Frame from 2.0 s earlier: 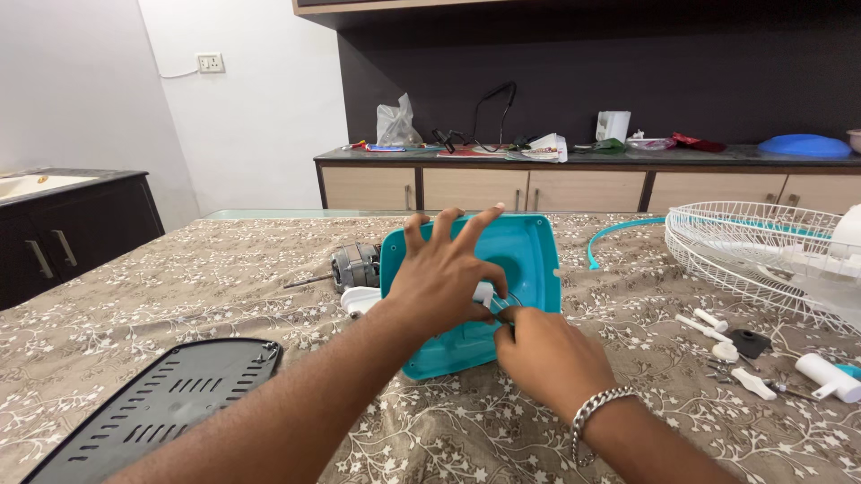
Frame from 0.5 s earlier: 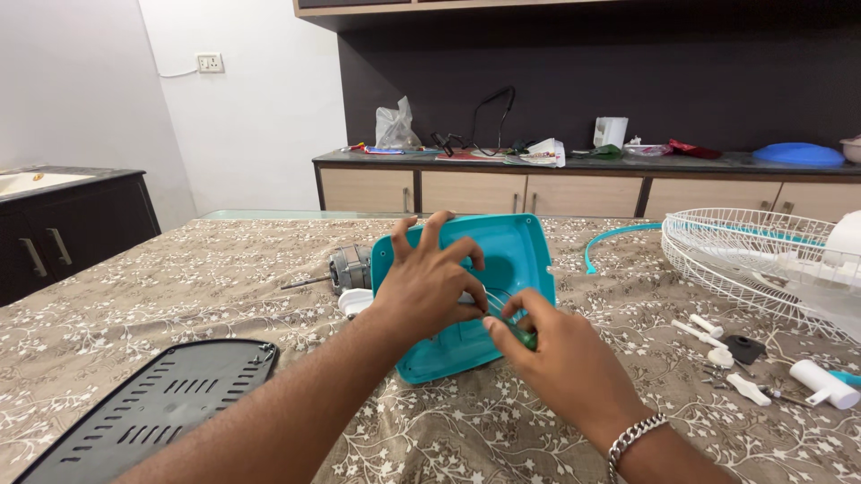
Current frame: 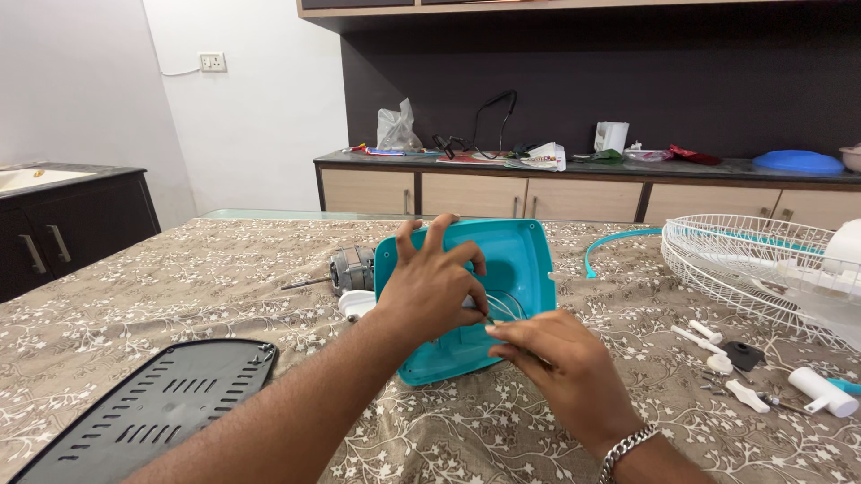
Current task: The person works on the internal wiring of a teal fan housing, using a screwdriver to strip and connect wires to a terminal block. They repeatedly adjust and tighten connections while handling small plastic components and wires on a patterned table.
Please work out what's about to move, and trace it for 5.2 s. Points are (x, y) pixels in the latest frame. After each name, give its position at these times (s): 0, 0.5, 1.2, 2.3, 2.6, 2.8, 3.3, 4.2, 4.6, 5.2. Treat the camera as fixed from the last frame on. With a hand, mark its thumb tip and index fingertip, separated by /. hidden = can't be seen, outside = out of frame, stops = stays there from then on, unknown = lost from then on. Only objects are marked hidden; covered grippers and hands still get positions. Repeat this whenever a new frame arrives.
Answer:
green-handled screwdriver: (500, 329) (494, 319) (503, 323) (497, 314) (496, 317) (501, 318) (502, 318) (499, 314) (497, 319) (514, 312)
left hand: (473, 326)/(473, 318) (470, 328)/(480, 302) (469, 329)/(478, 299) (474, 331)/(476, 303) (474, 332)/(478, 298) stops
right hand: (499, 357)/(493, 330) (502, 356)/(490, 308) (514, 353)/(498, 328) (524, 342)/(512, 316) (511, 344)/(503, 318) (520, 343)/(507, 310) (521, 343)/(508, 309) (518, 335)/(515, 299) (506, 351)/(495, 314) (521, 329)/(521, 308)

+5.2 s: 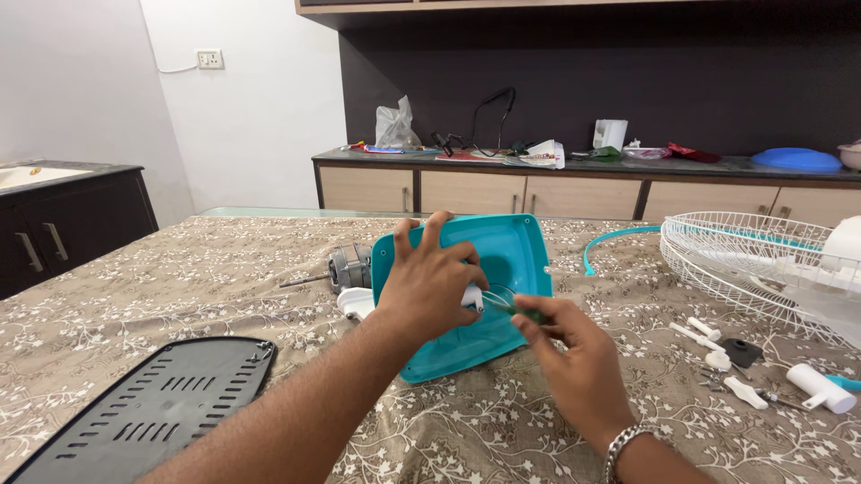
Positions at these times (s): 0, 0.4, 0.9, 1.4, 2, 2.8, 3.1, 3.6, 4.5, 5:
white cylindrical capacitor with wires: (470, 296) (472, 296) (472, 296) (472, 297) (472, 297) (469, 299) (470, 301) (469, 303) stops
left hand: (468, 327)/(473, 293) (471, 330)/(475, 291) (466, 320)/(471, 292) (469, 320)/(475, 294) (471, 321)/(476, 295) (474, 321)/(474, 306) (470, 324)/(475, 312) (464, 326)/(474, 313) (478, 325)/(480, 309) (481, 325)/(489, 304)
right hand: (520, 326)/(519, 305) (548, 296)/(540, 301) (482, 315)/(494, 314) (482, 313)/(478, 308) (484, 314)/(482, 305) (489, 316)/(480, 319) (488, 317)/(479, 324) (488, 318)/(481, 322) (491, 316)/(485, 321) (493, 313)/(487, 320)

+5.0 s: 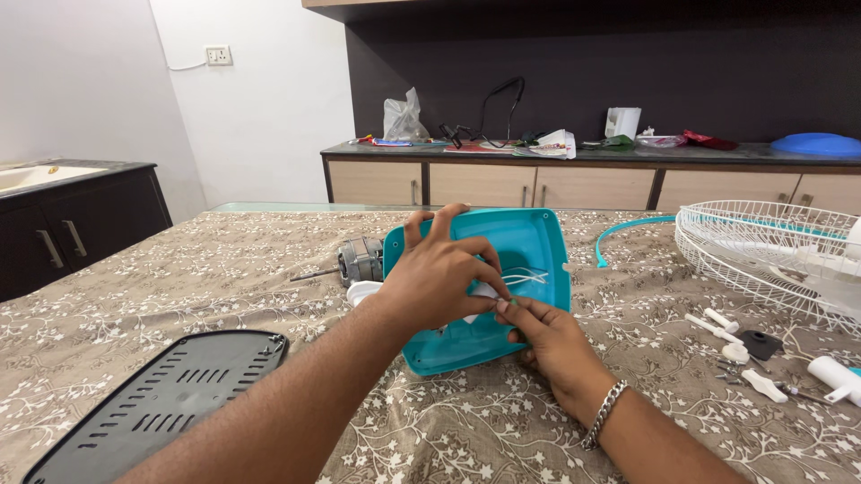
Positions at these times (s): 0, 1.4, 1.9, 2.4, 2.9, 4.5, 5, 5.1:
green-handled screwdriver: hidden (537, 363) (535, 364) (537, 363) hidden (647, 359) stops
white cylindrical capacitor with wires: (478, 304) (462, 338) stops
left hand: (491, 319)/(499, 298) (469, 262)/(466, 249) (260, 388)/(253, 383) (213, 409)/(210, 403) (370, 320)/(361, 311) (511, 287)/(496, 268) (495, 276)/(493, 273) (493, 276)/(491, 273)
right hand: (503, 307)/(497, 313) (508, 302)/(504, 310) (505, 306)/(501, 311) (506, 304)/(498, 303) (606, 294)/(608, 299) outside (506, 277)/(501, 266) (509, 281)/(502, 269)

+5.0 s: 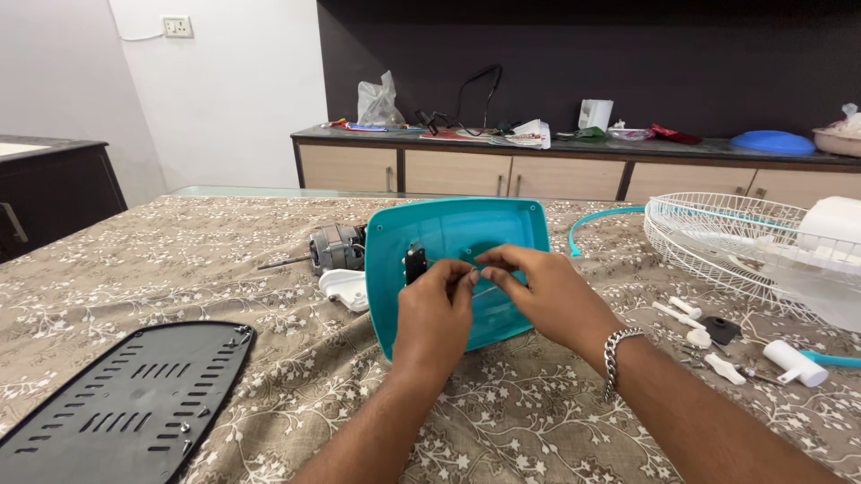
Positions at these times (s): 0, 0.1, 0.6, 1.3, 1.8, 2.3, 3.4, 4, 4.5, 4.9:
left hand: (476, 274)/(473, 271) (473, 275)/(471, 271) (482, 290)/(476, 282) (476, 284)/(472, 282) (465, 276)/(462, 276) (472, 281)/(471, 276) (420, 251)/(406, 253) (373, 248)/(369, 250) (385, 260)/(362, 243) (481, 302)/(475, 269)
right hand: (487, 276)/(481, 264) (490, 280)/(482, 267) (486, 283)/(479, 278) (488, 285)/(488, 277) (483, 288)/(481, 284) (479, 297)/(474, 289) (526, 301)/(523, 279) (491, 327)/(488, 312) (491, 321)/(481, 307) (492, 317)/(477, 301)

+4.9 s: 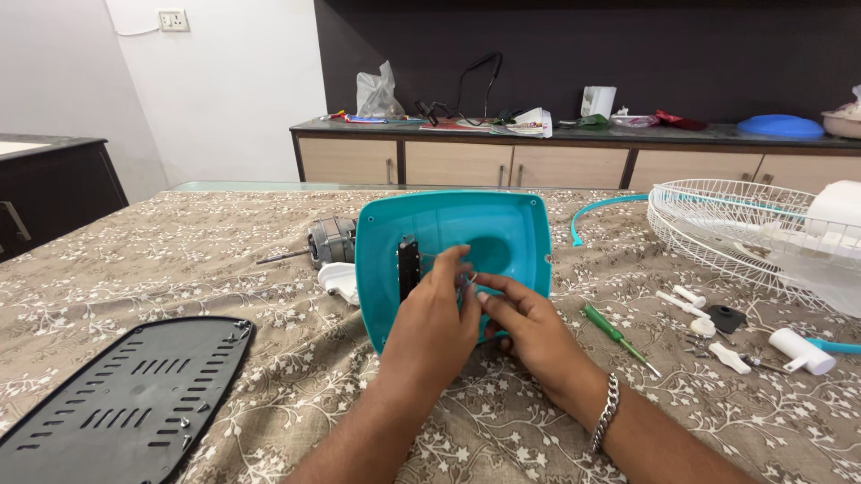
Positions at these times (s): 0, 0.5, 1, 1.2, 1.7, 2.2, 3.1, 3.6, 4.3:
white cylindrical capacitor with wires: hidden hidden hidden hidden hidden hidden (419, 336) (434, 328) (557, 369)
left hand: (474, 284)/(467, 251) (474, 288)/(475, 280) (473, 292)/(477, 286) (472, 292)/(475, 289) (475, 295)/(476, 293) (478, 294)/(475, 289) (386, 226)/(341, 208) (369, 254)/(379, 243) (370, 253)/(364, 244)
right hand: (486, 299)/(472, 283) (499, 280)/(488, 297) (500, 282)/(489, 293) (505, 272)/(489, 291) (498, 280)/(490, 288) (515, 276)/(505, 282) (426, 364)/(427, 329) (418, 342)/(438, 307) (527, 388)/(547, 378)

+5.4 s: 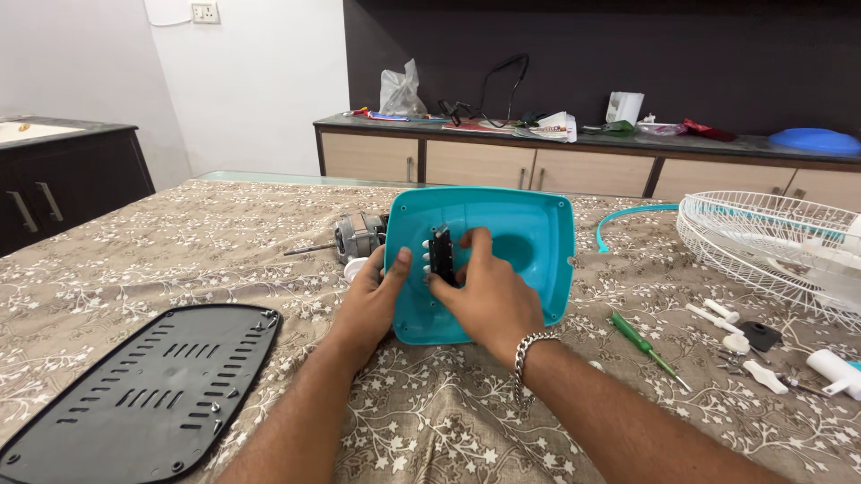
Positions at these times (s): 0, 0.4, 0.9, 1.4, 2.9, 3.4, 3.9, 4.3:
white cylindrical capacitor with wires: hidden hidden hidden hidden (595, 396) (555, 368) (542, 381) (525, 388)
black push-button switch block: (441, 258) (441, 256) (439, 267) (478, 295) (517, 309) stops
left hand: (405, 253)/(416, 250) (399, 252)/(415, 251) (392, 250)/(409, 251) (383, 243)/(404, 256) (523, 359)/(520, 332) (533, 341)/(515, 340) (571, 357)/(552, 340) (560, 364)/(555, 352)
right hand: (427, 280)/(467, 246) (429, 278)/(456, 238) (423, 271)/(453, 236) (466, 278)/(479, 259) (569, 367)/(572, 362) (567, 332)/(561, 342) (602, 304)/(608, 317) (628, 343)/(634, 330)

